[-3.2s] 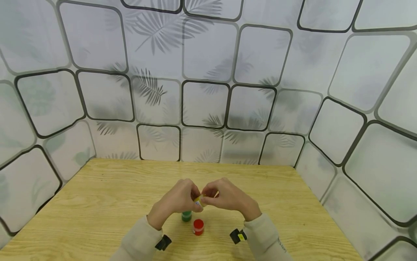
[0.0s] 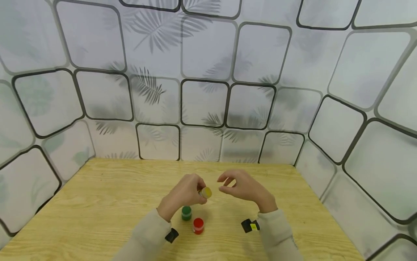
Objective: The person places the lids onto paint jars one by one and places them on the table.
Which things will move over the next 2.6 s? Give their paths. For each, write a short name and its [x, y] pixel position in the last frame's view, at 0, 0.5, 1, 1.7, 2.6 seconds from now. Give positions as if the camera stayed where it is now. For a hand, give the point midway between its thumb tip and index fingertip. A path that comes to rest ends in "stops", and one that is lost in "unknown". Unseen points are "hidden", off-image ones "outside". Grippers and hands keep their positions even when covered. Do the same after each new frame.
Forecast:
yellow paint jar: [204, 194] [215, 189] [217, 191] hidden [213, 195]
yellow jar lid: [207, 192] [217, 187] [218, 189] hidden [213, 190]
left hand: [206, 198] [214, 193] [215, 193] [213, 190] [217, 182]
right hand: [219, 186] [227, 181] stops

